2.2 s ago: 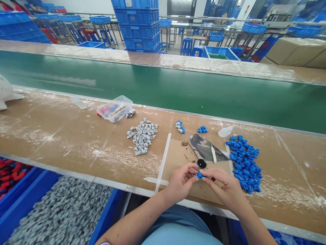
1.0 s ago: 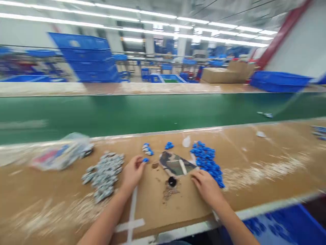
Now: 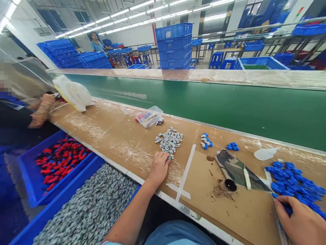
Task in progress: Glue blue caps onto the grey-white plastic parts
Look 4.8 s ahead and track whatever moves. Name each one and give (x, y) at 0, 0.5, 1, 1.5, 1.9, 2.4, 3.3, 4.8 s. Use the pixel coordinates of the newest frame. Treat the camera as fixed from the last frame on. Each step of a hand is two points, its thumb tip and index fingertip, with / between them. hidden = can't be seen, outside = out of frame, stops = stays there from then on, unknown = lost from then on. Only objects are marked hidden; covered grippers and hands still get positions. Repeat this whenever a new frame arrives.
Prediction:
blue cap: hidden (270, 204) (268, 206) (266, 207) (252, 197) (235, 186) (225, 197) hidden
grey-white plastic part: (170, 158) (198, 174) (218, 191) (219, 192) (220, 192) (219, 191) (220, 196) hidden
left hand: (169, 160)/(172, 159) (200, 177)/(199, 174) (220, 193)/(218, 191) (223, 197)/(220, 191) (222, 196)/(221, 193) (222, 195)/(221, 192) (223, 201)/(223, 191) (210, 155)/(206, 138)

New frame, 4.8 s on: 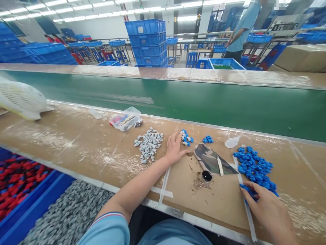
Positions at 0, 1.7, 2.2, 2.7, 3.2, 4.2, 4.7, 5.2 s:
bunch of blue-capped grey parts: (186, 138) (231, 125) stops
blue cap: (244, 188) (230, 186) (217, 178) (214, 177) (205, 187) (200, 175) (192, 142) (192, 142)
grey-white plastic part: hidden (153, 159) (180, 177) (200, 185) (201, 188) (194, 176) (189, 142) (189, 142)
left hand: (189, 151)/(184, 135) (153, 163)/(155, 158) (178, 178)/(181, 175) (198, 188)/(202, 186) (204, 192)/(203, 182) (197, 176)/(194, 169) (181, 150)/(184, 144) (159, 150)/(163, 150)
right hand: (243, 187)/(243, 185) (230, 185)/(228, 179) (219, 183)/(215, 175) (215, 180)/(212, 173) (209, 192)/(204, 183) (230, 191)/(224, 183) unknown

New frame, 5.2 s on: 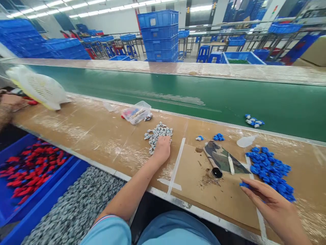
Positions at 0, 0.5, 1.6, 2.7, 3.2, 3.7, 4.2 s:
blue cap: (245, 185) (226, 174) (212, 182) (197, 139) (195, 137) stops
grey-white plastic part: hidden hidden (208, 182) (194, 139) (191, 137) stops
blue cap: hidden hidden hidden hidden (258, 197) (236, 181) (230, 177)
left hand: (167, 144)/(172, 144) (203, 175)/(200, 173) (214, 188)/(211, 177) (195, 140)/(193, 138) (165, 146)/(165, 141) (168, 144)/(173, 146) (201, 176)/(199, 173)
right hand: (243, 188)/(241, 181) (229, 178)/(222, 169) (217, 187)/(211, 181) (258, 200)/(251, 195) (253, 198)/(246, 190) (238, 185)/(232, 175) (231, 181)/(228, 174)

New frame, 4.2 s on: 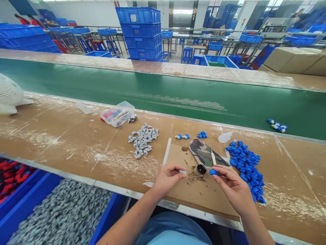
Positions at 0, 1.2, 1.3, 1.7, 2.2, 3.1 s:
blue cap: (213, 172) (206, 170) (207, 169) (205, 171) (196, 179) (197, 186)
grey-white plastic part: (183, 173) (183, 171) (186, 174) (190, 179) (192, 180) (193, 186)
left hand: (186, 175)/(185, 172) (190, 174)/(187, 170) (191, 175)/(188, 171) (195, 181)/(194, 175) (196, 185)/(194, 175) (199, 190)/(197, 180)
right hand: (214, 176)/(211, 169) (208, 172)/(206, 169) (209, 172)/(207, 168) (210, 174)/(205, 171) (200, 182)/(197, 178) (199, 188)/(196, 187)

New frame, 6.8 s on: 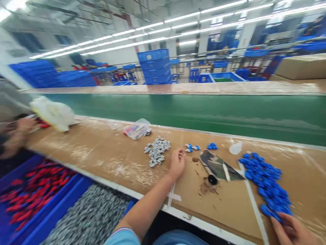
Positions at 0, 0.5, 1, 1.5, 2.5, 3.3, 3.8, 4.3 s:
blue cap: hidden hidden (244, 194) (217, 180) (209, 188) (208, 193) (207, 197) (206, 193)
grey-white plastic part: hidden hidden (158, 161) (196, 182) (201, 186) (202, 190) (201, 192) (201, 189)
left hand: (181, 154)/(181, 152) (156, 165)/(161, 162) (159, 164)/(163, 164) (201, 185)/(200, 183) (208, 193)/(203, 185) (210, 198)/(207, 186) (210, 202)/(207, 188) (208, 195)/(203, 183)

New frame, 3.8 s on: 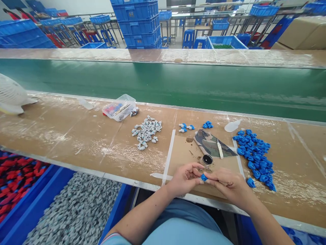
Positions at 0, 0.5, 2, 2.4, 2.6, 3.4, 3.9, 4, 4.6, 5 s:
blue cap: (204, 178) (203, 173) (184, 125) stops
grey-white plastic part: (200, 177) (200, 173) (180, 125) stops
blue cap: (251, 182) (251, 182) hidden hidden (251, 184) (209, 161) (213, 159) (215, 159) (203, 170) (200, 175)
grey-white plastic part: hidden hidden hidden (155, 140) (161, 145) (192, 167) (195, 168) (196, 168) (199, 170) (198, 175)
left hand: (207, 183)/(204, 169) (205, 177)/(200, 164) (175, 140)/(178, 133) (153, 143)/(157, 142) (161, 147)/(164, 142) (198, 170)/(192, 165) (200, 171)/(197, 165) (201, 172)/(199, 166) (204, 174)/(202, 169) (202, 178)/(201, 170)

